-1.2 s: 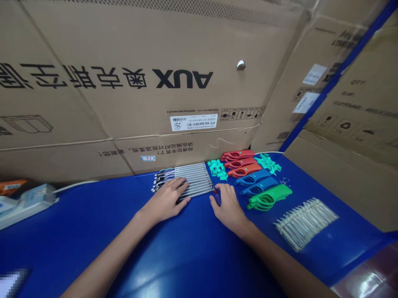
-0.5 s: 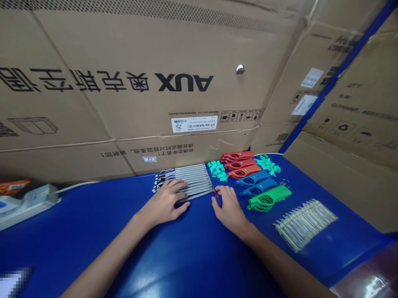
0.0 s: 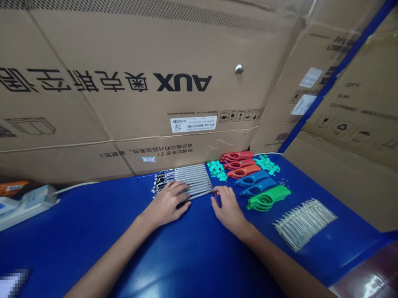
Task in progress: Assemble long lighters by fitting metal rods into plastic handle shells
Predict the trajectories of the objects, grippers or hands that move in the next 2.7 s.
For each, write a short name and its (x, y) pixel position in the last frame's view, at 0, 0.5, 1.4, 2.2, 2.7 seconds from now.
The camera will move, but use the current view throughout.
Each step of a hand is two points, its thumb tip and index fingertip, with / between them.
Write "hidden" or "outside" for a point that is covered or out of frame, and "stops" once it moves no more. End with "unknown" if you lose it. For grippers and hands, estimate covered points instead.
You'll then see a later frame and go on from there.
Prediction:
left hand: (190, 201)/(191, 198) (190, 199)/(193, 196) (169, 211)/(172, 201) (157, 215)/(152, 215) (158, 219)/(153, 215)

